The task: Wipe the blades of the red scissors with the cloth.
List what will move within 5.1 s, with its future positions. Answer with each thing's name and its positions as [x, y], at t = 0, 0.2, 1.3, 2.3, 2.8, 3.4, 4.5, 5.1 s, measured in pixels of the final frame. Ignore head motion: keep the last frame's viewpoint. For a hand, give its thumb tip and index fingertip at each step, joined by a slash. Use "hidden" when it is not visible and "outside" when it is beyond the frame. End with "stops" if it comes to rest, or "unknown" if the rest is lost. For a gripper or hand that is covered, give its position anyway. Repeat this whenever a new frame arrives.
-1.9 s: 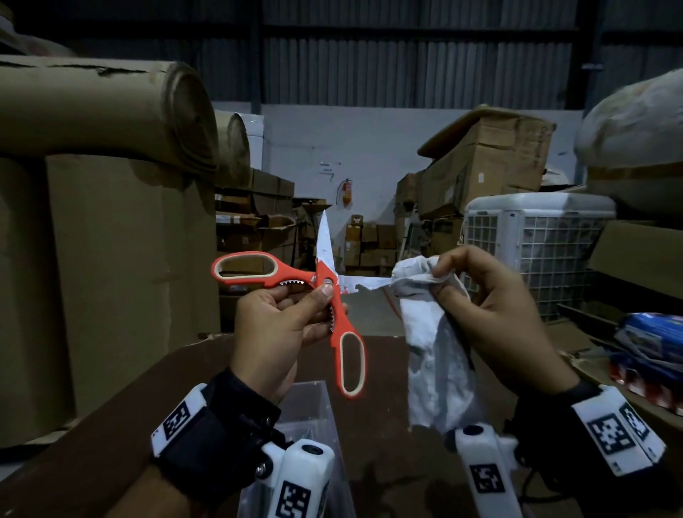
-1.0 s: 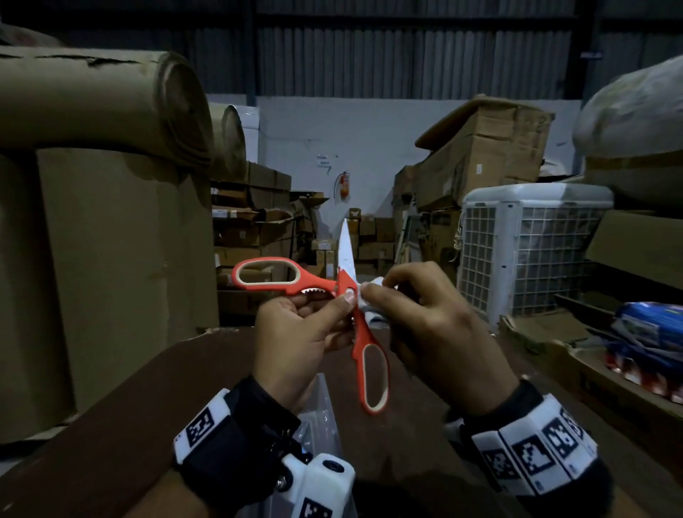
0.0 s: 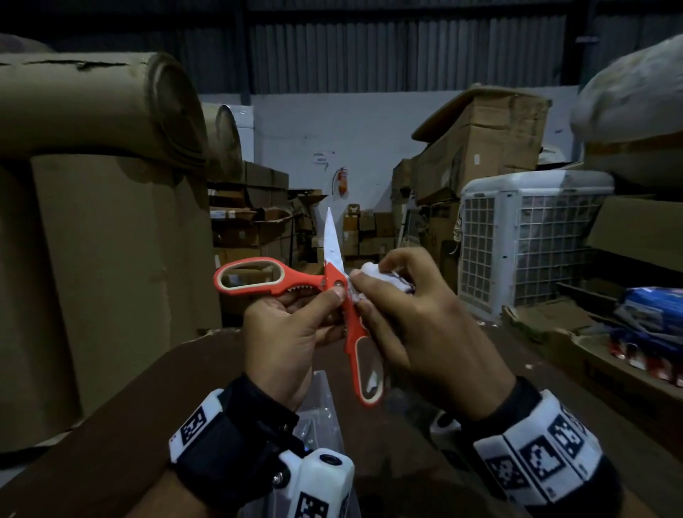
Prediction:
red-handled scissors: [336, 286] [328, 283] [331, 284] [340, 289] [338, 281] [347, 291] [343, 288] [348, 294]
white cloth: [384, 286] [382, 282] [406, 350] [391, 365] [395, 333] [392, 295] [390, 352] [405, 342]
left hand: [336, 289]/[337, 281] [328, 287]/[326, 282] [332, 288]/[331, 281] [341, 295]/[337, 281] [339, 289]/[336, 277] [344, 297]/[347, 289] [345, 295]/[342, 286] [348, 300]/[345, 293]
right hand: [366, 311]/[361, 275] [391, 313]/[381, 277] [397, 305]/[393, 274] [369, 314]/[362, 276] [383, 292]/[377, 261] [391, 320]/[372, 298] [386, 287]/[395, 284] [406, 280]/[415, 284]

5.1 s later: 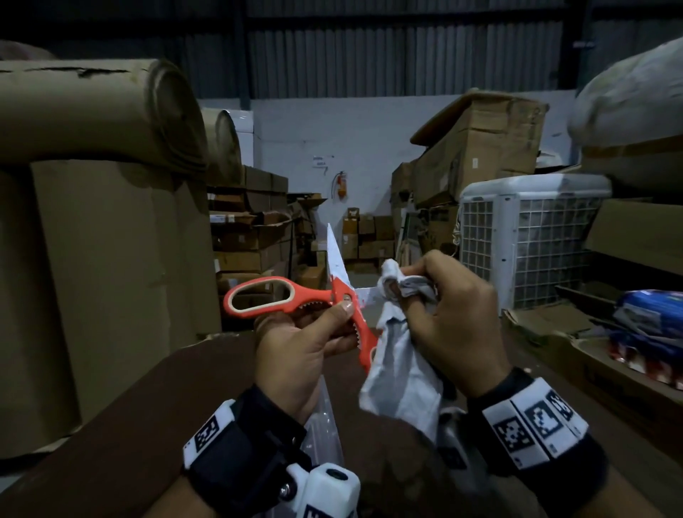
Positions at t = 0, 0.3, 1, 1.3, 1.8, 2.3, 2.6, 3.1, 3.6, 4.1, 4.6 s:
red-handled scissors: [345, 299] [342, 295] [341, 297] [348, 303] [347, 307] [349, 306] [350, 303] [358, 305] [372, 311] [349, 299] [346, 301]
white cloth: [401, 347] [440, 308] [460, 316] [433, 330] [383, 356] [399, 364] [410, 381] [386, 359] [475, 312] [428, 320] [406, 285]
left hand: [345, 305]/[342, 298] [344, 302]/[341, 294] [341, 301]/[345, 299] [347, 304]/[353, 314] [351, 305]/[352, 319] [350, 304]/[354, 320] [350, 304]/[352, 321] [366, 305]/[370, 316] [370, 315]/[377, 321] [349, 301]/[360, 305] [345, 301]/[352, 312]
right hand: [403, 285]/[412, 290] [448, 250]/[462, 249] [448, 250]/[459, 248] [417, 275]/[401, 252] [376, 300]/[369, 267] [372, 303]/[363, 283] [377, 309]/[366, 299] [383, 309]/[375, 278] [483, 248]/[479, 220] [406, 286]/[420, 238] [404, 296]/[402, 258]

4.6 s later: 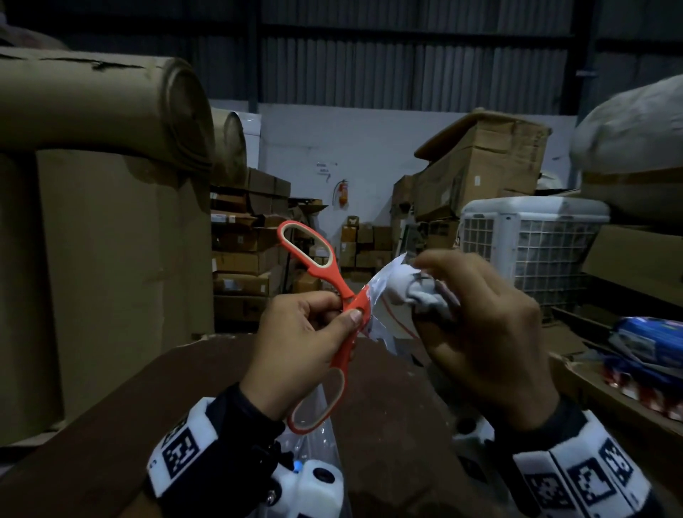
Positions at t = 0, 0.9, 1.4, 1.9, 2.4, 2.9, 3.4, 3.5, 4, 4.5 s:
red-handled scissors: [356, 311] [373, 315] [365, 320] [374, 317] [348, 305] [347, 293] [358, 300] [363, 305] [363, 319] [356, 316]
white cloth: [418, 299] [453, 281] [390, 302] [470, 276] [437, 362] [435, 343] [497, 263] [457, 264] [384, 298] [383, 308]
left hand: [356, 310]/[361, 322] [369, 319]/[381, 322] [371, 322]/[379, 335] [373, 321]/[378, 320] [347, 310]/[348, 288] [344, 309]/[336, 280] [360, 322]/[352, 305] [361, 328]/[359, 309] [361, 333]/[353, 318] [352, 334]/[347, 327]
right hand: [415, 310]/[416, 272] [468, 278]/[459, 281] [394, 301]/[390, 295] [490, 290]/[469, 267] [437, 379]/[412, 327] [426, 356]/[402, 328] [474, 252]/[490, 209] [444, 269]/[454, 226] [373, 343]/[368, 291] [396, 329]/[381, 292]

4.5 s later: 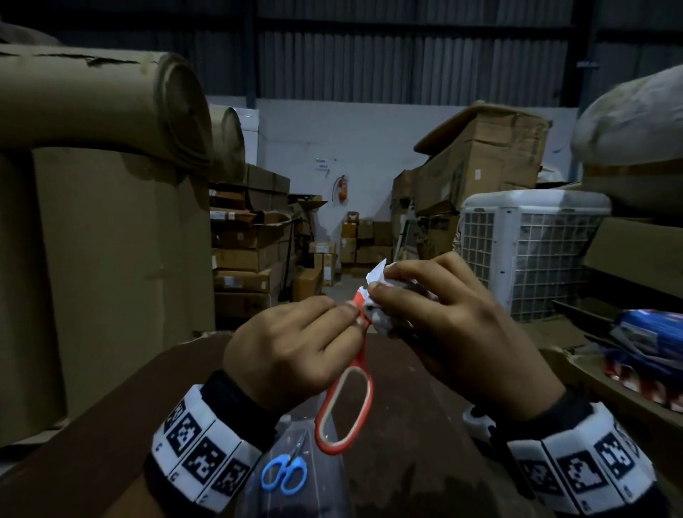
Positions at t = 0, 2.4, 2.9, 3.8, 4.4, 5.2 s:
red-handled scissors: [357, 312] outside outside outside outside outside
white cloth: [384, 303] [556, 515] outside outside outside outside
left hand: [353, 330]/[348, 323] outside outside outside outside outside
right hand: [397, 325]/[382, 288] outside/[525, 484] outside outside outside outside

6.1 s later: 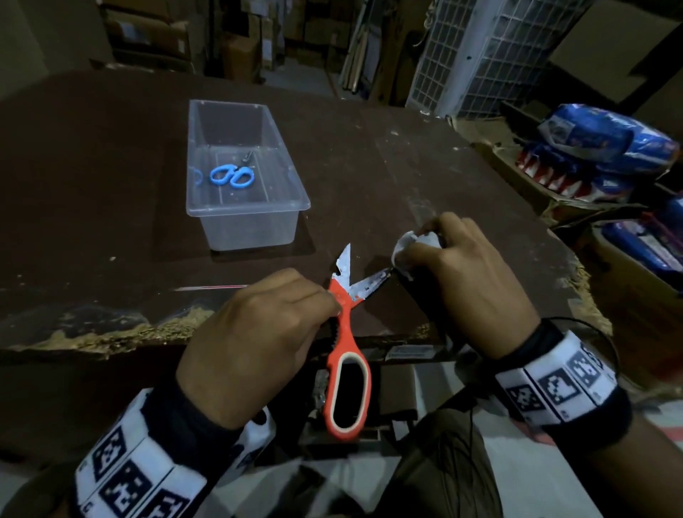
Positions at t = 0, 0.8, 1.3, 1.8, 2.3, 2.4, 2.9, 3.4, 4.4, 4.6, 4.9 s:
red-handled scissors: [341, 301] [340, 303] [340, 301] [341, 301] [340, 301] [340, 302] [340, 302] [340, 303] [322, 321] stops
white cloth: [416, 252] [414, 242] [409, 262] [383, 274] [371, 288] [369, 291] [417, 303] [409, 264] [369, 279] [389, 263] [359, 282]
left hand: [319, 317]/[332, 317] [315, 325]/[333, 320] [318, 315]/[332, 315] [320, 317]/[334, 317] [317, 316]/[335, 318] [320, 314]/[335, 317] [321, 317]/[334, 317] [313, 323]/[334, 316] [299, 320]/[322, 320] stops
right hand: [409, 273]/[406, 262] [408, 268]/[395, 253] [412, 296]/[393, 278] [388, 285]/[372, 271] [372, 301]/[354, 291] [367, 303]/[347, 290] [412, 254]/[372, 221] [416, 278]/[407, 271] [368, 298]/[367, 289] [390, 290]/[380, 271] [356, 302]/[364, 301]

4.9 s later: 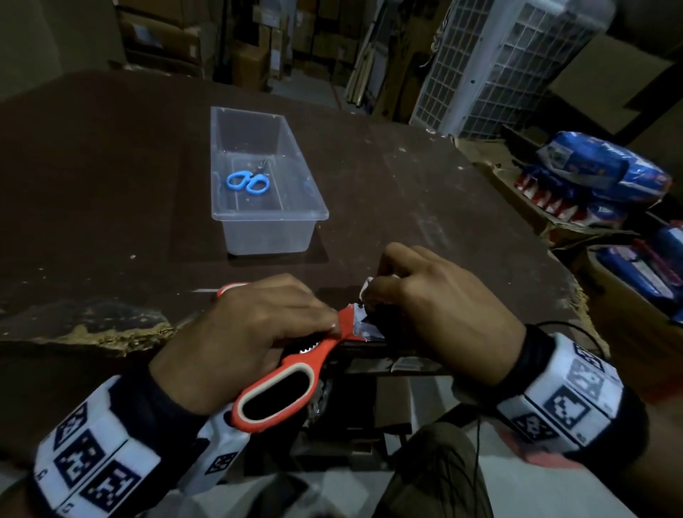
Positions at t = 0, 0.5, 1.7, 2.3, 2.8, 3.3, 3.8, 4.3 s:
white cloth: [374, 292] [401, 294] [389, 289] [377, 290] [376, 293] [437, 276] [525, 334] [493, 343]
left hand: [317, 330]/[340, 327] [304, 346]/[325, 335] [305, 338]/[337, 326] [320, 333]/[339, 322] [311, 327]/[334, 322] [295, 326]/[340, 325] [308, 430]/[348, 332] [300, 415]/[339, 326]
right hand: [371, 311]/[376, 310] [403, 306]/[403, 300] [373, 325]/[370, 321] [375, 318]/[370, 313] [392, 323]/[376, 309] [441, 267]/[428, 252] [530, 291]/[516, 274] [500, 303]/[496, 272]

